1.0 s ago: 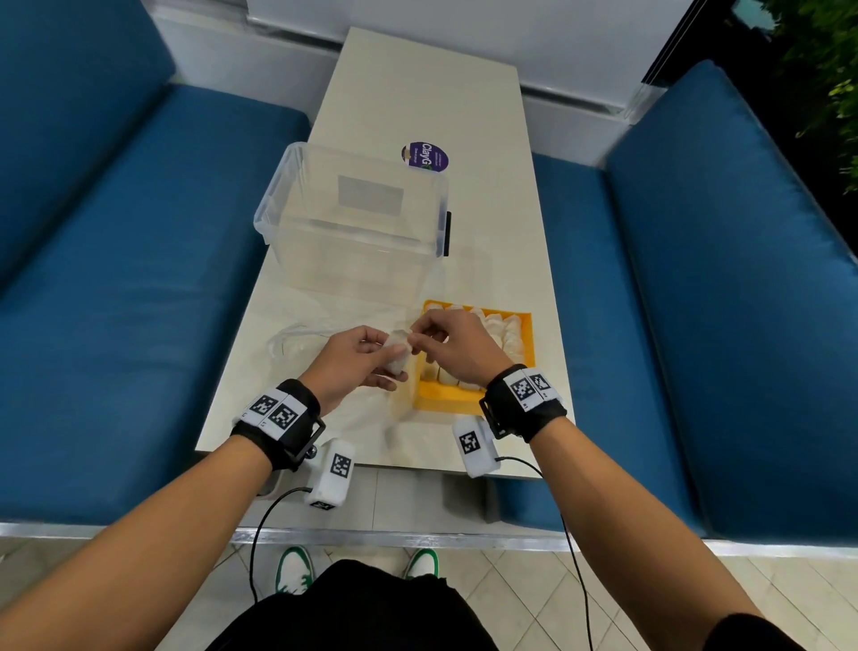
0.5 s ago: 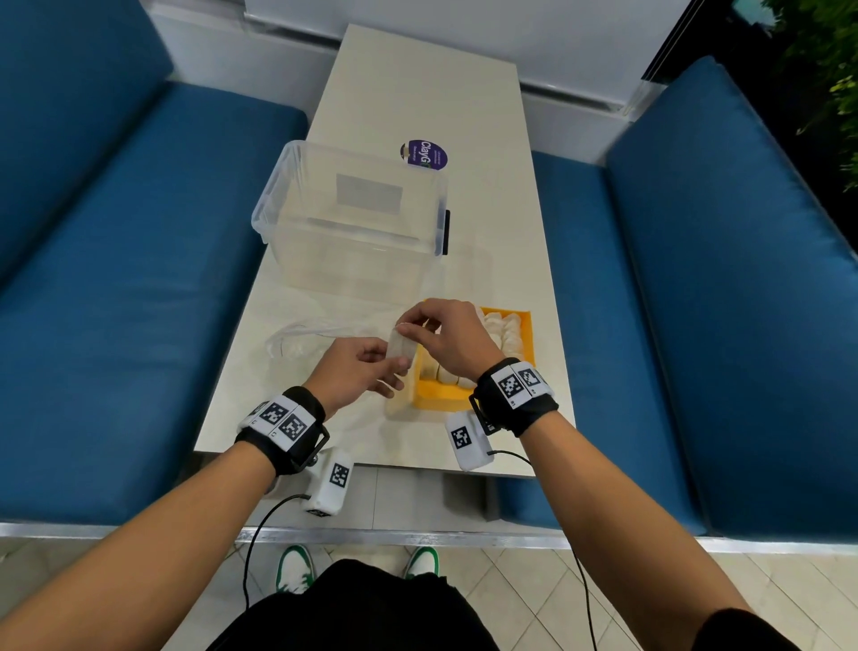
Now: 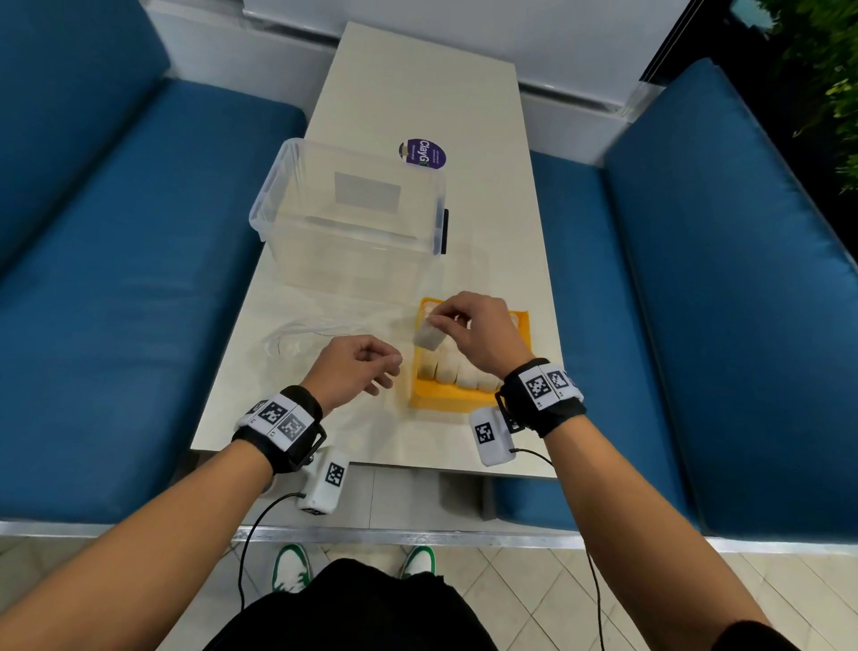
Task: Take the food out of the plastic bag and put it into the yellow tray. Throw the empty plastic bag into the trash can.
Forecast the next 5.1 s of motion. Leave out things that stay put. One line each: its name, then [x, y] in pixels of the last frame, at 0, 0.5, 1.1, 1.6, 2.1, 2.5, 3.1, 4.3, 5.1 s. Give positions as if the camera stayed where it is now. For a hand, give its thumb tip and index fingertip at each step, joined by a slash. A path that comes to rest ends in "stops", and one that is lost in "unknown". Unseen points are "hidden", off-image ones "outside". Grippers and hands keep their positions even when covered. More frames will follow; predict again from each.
white food piece: [430, 334] [428, 371] [428, 367] hidden hidden hidden hidden [426, 368] [426, 368]
clear plastic bag: [334, 368] [334, 368] [334, 368] [334, 368] [334, 368] [334, 368] [309, 351] [272, 348] [274, 361]
left hand: [396, 360]/[395, 361] [363, 355]/[371, 353] [357, 354]/[366, 353] [356, 357]/[366, 356] [342, 347]/[352, 345] [285, 318]/[293, 310] [278, 316]/[269, 305] [272, 338]/[296, 322] [280, 334]/[286, 326]
right hand: [435, 317]/[433, 319] [429, 371]/[427, 365] [434, 353]/[433, 346] [427, 385]/[426, 387] [428, 364]/[430, 372] [373, 330]/[373, 320] [362, 338]/[364, 322] [260, 358]/[306, 336] [296, 355]/[296, 351]

